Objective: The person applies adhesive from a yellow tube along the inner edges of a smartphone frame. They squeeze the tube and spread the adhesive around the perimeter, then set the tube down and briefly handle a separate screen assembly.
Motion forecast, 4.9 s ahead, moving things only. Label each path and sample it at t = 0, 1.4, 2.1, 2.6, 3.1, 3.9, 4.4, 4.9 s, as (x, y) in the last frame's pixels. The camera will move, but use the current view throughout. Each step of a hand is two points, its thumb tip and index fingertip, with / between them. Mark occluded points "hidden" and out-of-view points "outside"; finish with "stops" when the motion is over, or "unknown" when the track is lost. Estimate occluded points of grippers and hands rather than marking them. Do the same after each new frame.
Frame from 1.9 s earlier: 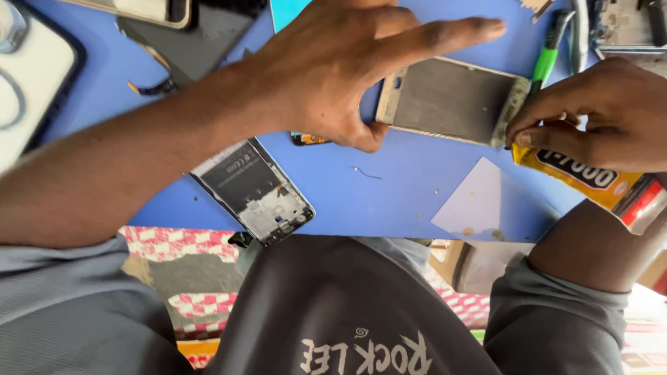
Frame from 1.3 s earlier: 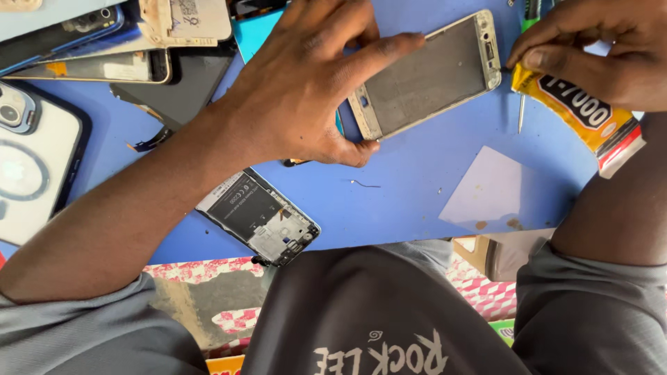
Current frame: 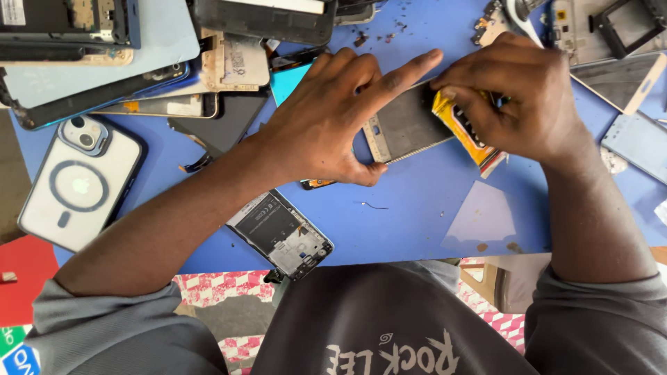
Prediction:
gold smartphone frame: (422, 117) (422, 105) (415, 99) (413, 96) (424, 102) (430, 110) (436, 112) (440, 115)
yellow adhesive tube: (468, 129) (540, 69) (557, 289) (639, 234) outside (449, 122) (443, 126) (452, 112)
clear plastic sheet: (487, 220) (487, 220) (495, 214) (598, 169) outside hidden hidden hidden
left hand: (378, 170)/(431, 54) (366, 146)/(412, 65) (354, 134)/(398, 63) (355, 134)/(407, 53) (369, 142)/(424, 59) (391, 165)/(443, 40) (376, 160)/(445, 47) (392, 153)/(443, 44)
right hand: (450, 88)/(447, 82) (630, 54)/(623, 54) (514, 279)/(540, 251) outside outside (417, 133)/(415, 104) (420, 141)/(399, 123) (422, 122)/(416, 110)

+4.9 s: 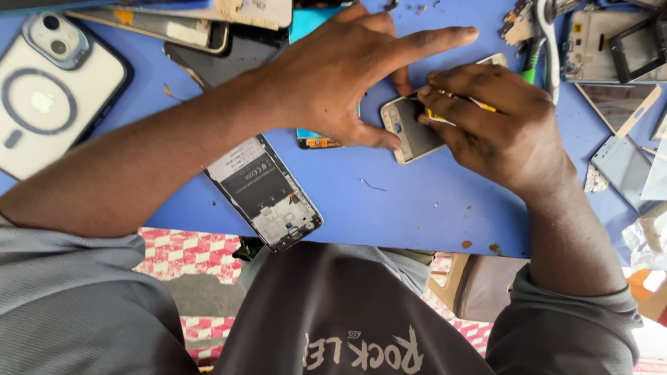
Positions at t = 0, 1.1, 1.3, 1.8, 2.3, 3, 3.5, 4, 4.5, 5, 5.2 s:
gold smartphone frame: (448, 108) (444, 108) (441, 109) (443, 107) (442, 106) (444, 99) (452, 95) (449, 90) (448, 94) stops
yellow adhesive tube: (462, 107) (464, 106) (461, 103) (517, 86) (509, 85) (474, 94) (477, 102) (453, 116) (442, 125) (428, 130) (424, 126)
left hand: (390, 142)/(468, 33) (388, 150)/(460, 38) (384, 146)/(455, 40) (386, 146)/(456, 52) (385, 153)/(458, 58) (391, 156)/(464, 61) (398, 140)/(468, 42) (396, 151)/(471, 41) (389, 153)/(466, 48) (397, 152)/(481, 43) (401, 153)/(481, 46)
right hand: (429, 114)/(428, 97) (426, 114)/(429, 98) (425, 112)/(426, 97) (511, 78)/(508, 62) (499, 82)/(493, 68) (472, 84)/(465, 88) (458, 94)/(459, 78) (436, 102)/(439, 90) (420, 116)/(427, 95) (407, 118)/(412, 107) (406, 124)/(406, 114)

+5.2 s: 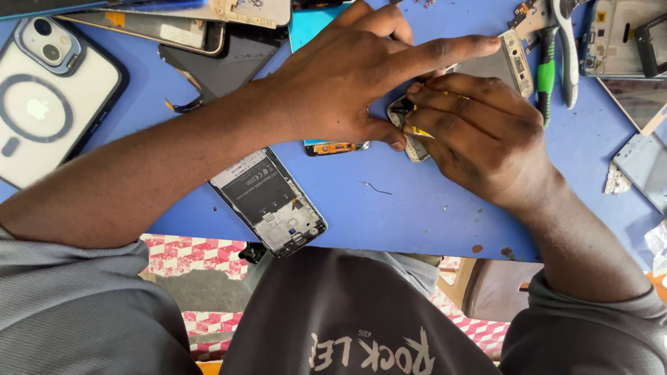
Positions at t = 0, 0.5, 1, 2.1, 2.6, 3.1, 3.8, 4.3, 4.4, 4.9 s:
gold smartphone frame: (461, 94) (462, 99) (460, 99) (461, 104) (459, 98) (465, 99) (468, 99) (471, 100) (474, 102) (466, 100)
yellow adhesive tube: (432, 125) (452, 153) (461, 159) (524, 143) (587, 121) (646, 134) (587, 114) (541, 99) (543, 110) (516, 106)
left hand: (409, 153)/(494, 40) (394, 149)/(469, 73) (390, 154)/(409, 108) (383, 154)/(388, 120) (387, 155)/(360, 119) (385, 141)/(368, 121) (397, 143)/(404, 116) (402, 142)/(403, 123) (402, 143)/(401, 126) (402, 169)/(398, 116)
right hand: (413, 123)/(414, 113) (430, 159)/(432, 141) (455, 180)/(448, 166) (512, 150)/(503, 131) (580, 103)/(568, 66) (597, 98)/(600, 66) (588, 119)/(595, 92) (507, 150)/(508, 123) (499, 154)/(497, 134) (478, 140)/(480, 126)

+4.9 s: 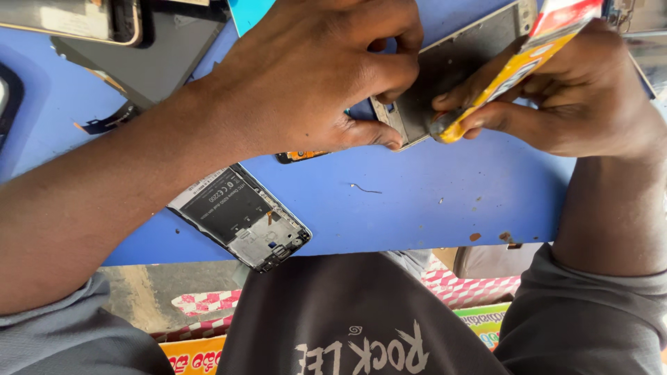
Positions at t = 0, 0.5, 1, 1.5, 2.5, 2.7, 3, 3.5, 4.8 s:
gold smartphone frame: (461, 71) (451, 76) (446, 76) (443, 75) (441, 72) (438, 76) (437, 68) (442, 66) (449, 68)
yellow adhesive tube: (516, 71) (552, 61) (575, 43) (582, 29) (584, 10) (528, 51) (493, 90) (472, 134) (541, 77)
left hand: (390, 154)/(382, 95) (386, 151)/(376, 101) (379, 147)/(361, 98) (377, 151)/(361, 98) (384, 155)/(381, 86) (385, 156)/(360, 95) (378, 143)/(350, 92) (379, 149)/(355, 91) (388, 138)/(395, 50)
right hand: (473, 114)/(475, 97) (519, 87)/(512, 81) (553, 42)/(550, 42) (555, 44)/(553, 26) (506, 34)/(545, 6) (483, 44)/(531, 13) (462, 57)/(488, 41) (423, 103)/(462, 94) (486, 73)/(503, 56)

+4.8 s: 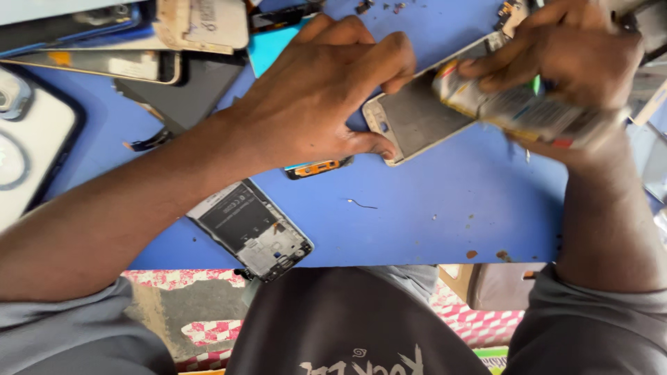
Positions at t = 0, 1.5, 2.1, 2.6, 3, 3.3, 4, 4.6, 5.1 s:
gold smartphone frame: (438, 100) (441, 124) stops
yellow adhesive tube: (524, 107) (550, 112) (517, 123) (498, 127) (466, 140) (476, 130) (474, 132) (473, 143) (466, 147)
left hand: (388, 162)/(389, 85) (385, 157)/(410, 100) (388, 156)/(428, 70) (392, 161)/(434, 63) (391, 160)/(442, 66) (390, 159)/(451, 68) (379, 186)/(465, 54) (381, 175)/(469, 67) (377, 173)/(466, 75)
right hand: (474, 105)/(489, 89) (504, 122)/(511, 87) (478, 152)/(485, 99) (447, 131)/(462, 103) (418, 134)/(441, 117) (427, 129)/(447, 117) (414, 136)/(445, 107) (425, 139)/(444, 135) (430, 142)/(444, 136)

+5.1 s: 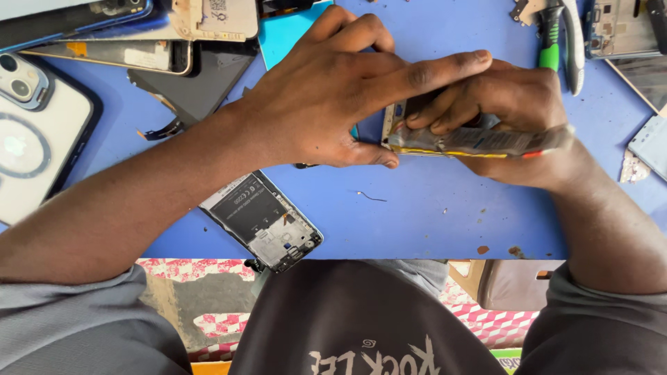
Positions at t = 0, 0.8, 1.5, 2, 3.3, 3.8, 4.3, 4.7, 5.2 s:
gold smartphone frame: (453, 119) (449, 106) (452, 109) (451, 109) (440, 95) (433, 77) stops
yellow adhesive tube: (479, 141) (483, 126) (497, 99) (482, 109) (576, 97) (600, 60) (608, 60) (595, 57) (548, 73)
left hand: (388, 167)/(481, 64) (390, 130)/(460, 31) (397, 124)/(473, 24) (392, 133)/(472, 32) (366, 132)/(436, 37) (372, 134)/(415, 30) (374, 136)/(402, 39) (379, 133)/(412, 33) (380, 133)/(427, 3)
right hand: (442, 135)/(457, 129) (428, 122)/(454, 107) (448, 69)/(476, 69) (423, 114)/(451, 101) (521, 132)/(525, 108) (536, 78)/(544, 70) (576, 51)/(564, 51) (556, 43)/(562, 44) (500, 50)/(524, 50)

